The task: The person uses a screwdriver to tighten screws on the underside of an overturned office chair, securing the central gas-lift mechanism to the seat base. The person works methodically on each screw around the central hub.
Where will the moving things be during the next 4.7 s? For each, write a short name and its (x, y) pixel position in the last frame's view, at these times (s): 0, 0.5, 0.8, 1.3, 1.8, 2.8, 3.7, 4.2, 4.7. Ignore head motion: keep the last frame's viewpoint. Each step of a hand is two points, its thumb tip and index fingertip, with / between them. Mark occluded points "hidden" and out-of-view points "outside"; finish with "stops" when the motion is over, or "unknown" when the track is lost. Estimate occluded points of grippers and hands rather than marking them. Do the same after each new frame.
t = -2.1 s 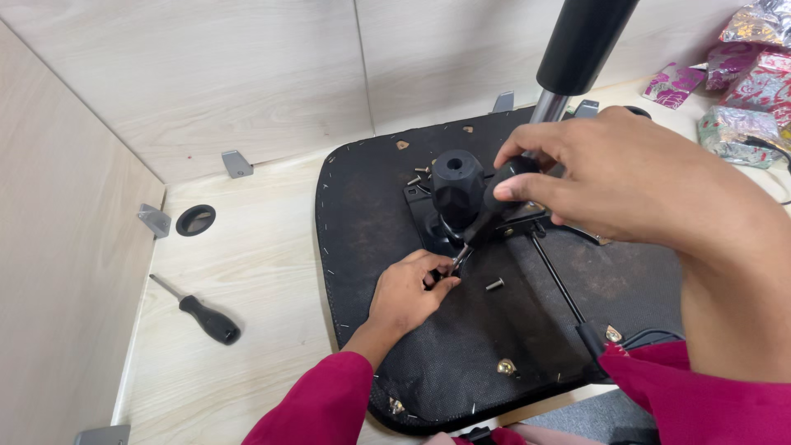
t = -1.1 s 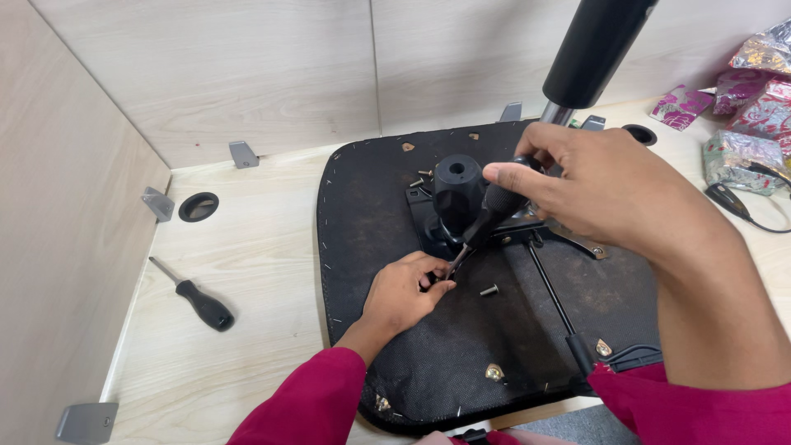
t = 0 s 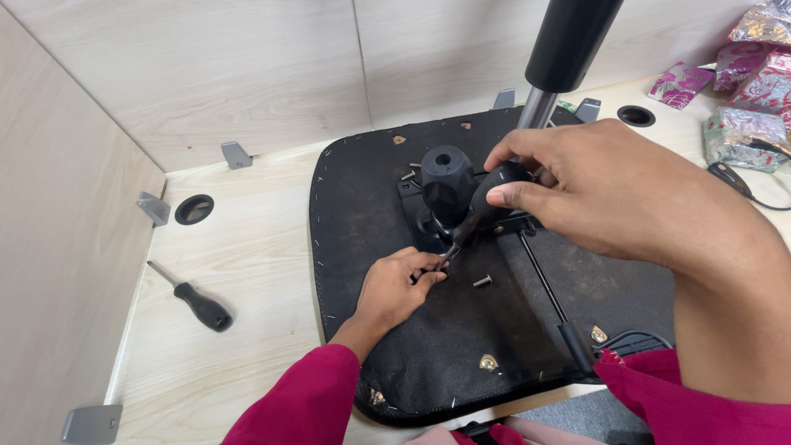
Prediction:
large black-handled screwdriver: (483, 205) (474, 205) (484, 207) (480, 213) (462, 210) (459, 205) (470, 205) (459, 205) (454, 207)
right hand: (504, 194)/(512, 174) (460, 164)/(514, 173) (519, 185)/(506, 165) (468, 173)/(519, 194) (452, 183)/(510, 177) (452, 181)/(478, 154) (499, 190)/(490, 170) (470, 188)/(462, 161) (455, 188)/(450, 155)

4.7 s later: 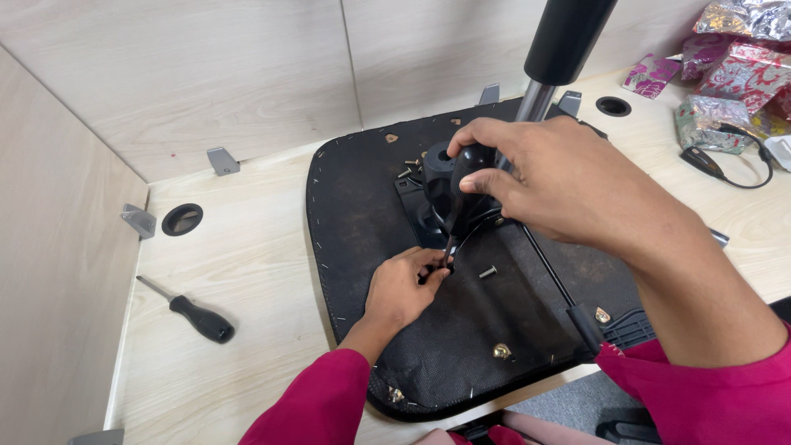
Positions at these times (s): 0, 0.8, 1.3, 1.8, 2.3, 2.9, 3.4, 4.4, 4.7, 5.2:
right hand: (464, 179)/(456, 148) (456, 177)/(501, 157) (480, 187)/(474, 155) (453, 185)/(480, 144) (453, 191)/(439, 157) (453, 185)/(462, 146) (473, 177)/(467, 158) (454, 183)/(451, 150) (454, 188)/(450, 151) (442, 193)/(459, 159)

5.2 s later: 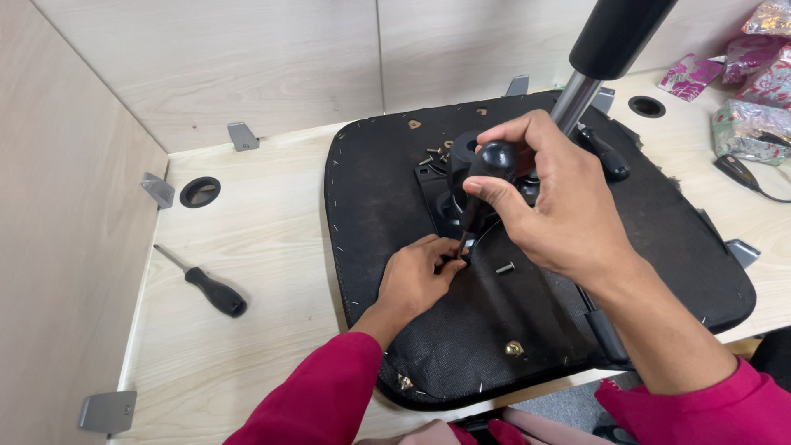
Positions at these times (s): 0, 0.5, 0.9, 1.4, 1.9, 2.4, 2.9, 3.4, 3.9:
large black-handled screwdriver: (481, 194) (484, 189) (487, 182) (489, 183) (479, 178) (506, 179) (515, 179) stops
right hand: (470, 183)/(491, 148) (490, 194)/(466, 142) (485, 187)/(481, 144) (488, 187)/(481, 146) (471, 179)/(490, 139) (504, 178)/(525, 125) (513, 171)/(527, 121) (506, 169)/(546, 128) (504, 181)/(530, 125)

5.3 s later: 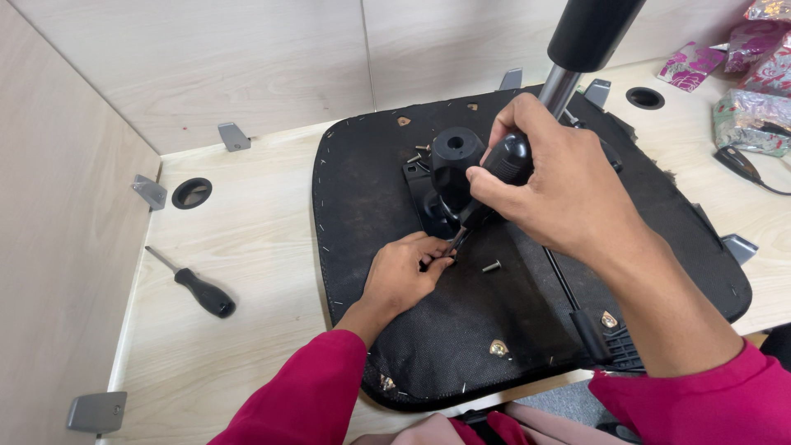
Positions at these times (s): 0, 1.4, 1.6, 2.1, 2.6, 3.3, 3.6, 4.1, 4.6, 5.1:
large black-handled screwdriver: (487, 190) (474, 186) (476, 189) (482, 189) (469, 190) (486, 189) (481, 194) (481, 195) (491, 192) (548, 127)
brass-coloured screw with washer: (451, 253) (451, 256) (450, 255) (449, 257) (448, 257) (451, 256) (453, 256) (452, 256) (452, 260) (455, 270)
left hand: (450, 262)/(451, 252) (451, 264)/(450, 253) (450, 264)/(450, 255) (450, 266)/(449, 251) (452, 263)/(450, 248) (452, 265)/(450, 252) (453, 265)/(451, 250) (453, 263)/(453, 248) (448, 265)/(452, 249) (412, 216)/(410, 190)
right hand: (476, 178)/(502, 150) (456, 180)/(482, 138) (469, 186)/(464, 155) (463, 178)/(519, 171) (446, 175)/(497, 173) (470, 143)/(491, 147) (456, 147)/(480, 152) (451, 156)/(472, 159) (457, 178)/(486, 182) (509, 106)/(550, 110)

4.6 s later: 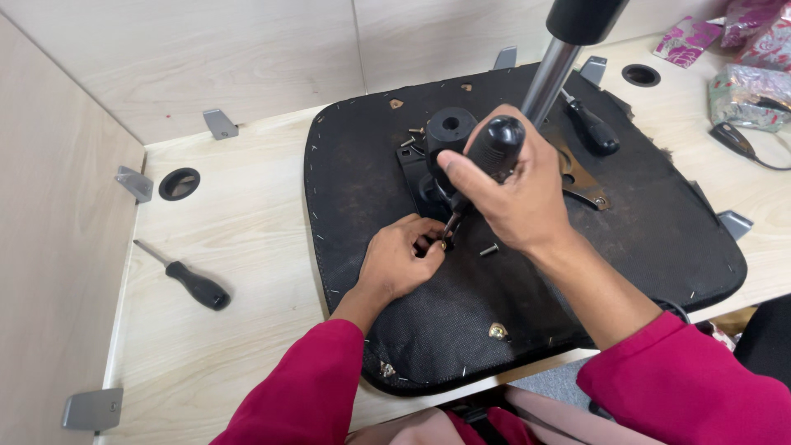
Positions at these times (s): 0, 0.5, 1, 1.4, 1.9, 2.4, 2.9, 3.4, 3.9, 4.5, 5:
large black-handled screwdriver: (480, 171) (538, 100) (427, 103) (419, 103) (434, 104) (432, 99) (436, 100) (439, 101) (465, 88) (468, 84) (474, 74)
left hand: (439, 248)/(442, 232) (401, 200)/(398, 173) (402, 185)/(390, 159) (404, 190)/(394, 154) (405, 178)/(398, 154) (405, 150)/(403, 134) (412, 144)/(410, 134) (415, 144)/(410, 131) (422, 153)/(426, 141) (429, 135)/(423, 129) (416, 138)/(418, 127)
right hand: (445, 158)/(475, 161) (496, 79)/(539, 82) (401, 114)/(432, 90) (389, 117)/(422, 85) (400, 110)/(436, 98) (397, 100)/(433, 84) (403, 103)/(440, 87) (406, 103)/(439, 89) (445, 71)/(472, 70) (451, 67)/(472, 69) (463, 50)/(487, 56)

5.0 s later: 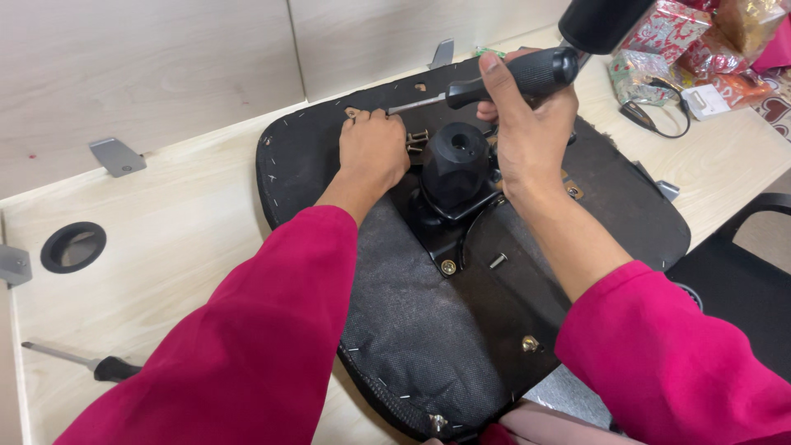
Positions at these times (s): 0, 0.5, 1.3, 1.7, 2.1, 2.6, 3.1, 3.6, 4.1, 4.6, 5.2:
large black-handled screwdriver: (494, 84) (489, 79) (463, 92) (456, 94) (460, 90) (459, 90) (452, 90) (455, 83) (449, 68) (452, 74) (451, 77)
left hand: (393, 148)/(390, 136) (379, 157)/(380, 146) (384, 167)/(376, 153) (384, 169)/(379, 155) (383, 171)/(381, 156) (386, 165)/(382, 157) (387, 166)/(383, 156) (382, 167)/(380, 158) (388, 170)/(377, 162) (384, 166)/(378, 159) (387, 168)/(377, 167)
right hand: (490, 59)/(503, 64) (474, 58)/(497, 57) (433, 81)/(461, 76) (428, 80)/(458, 83) (431, 76)/(465, 72) (436, 87)/(472, 68) (431, 94)/(480, 58) (436, 91)/(479, 43) (440, 40)/(472, 14) (459, 53)/(478, 28) (444, 53)/(473, 35)

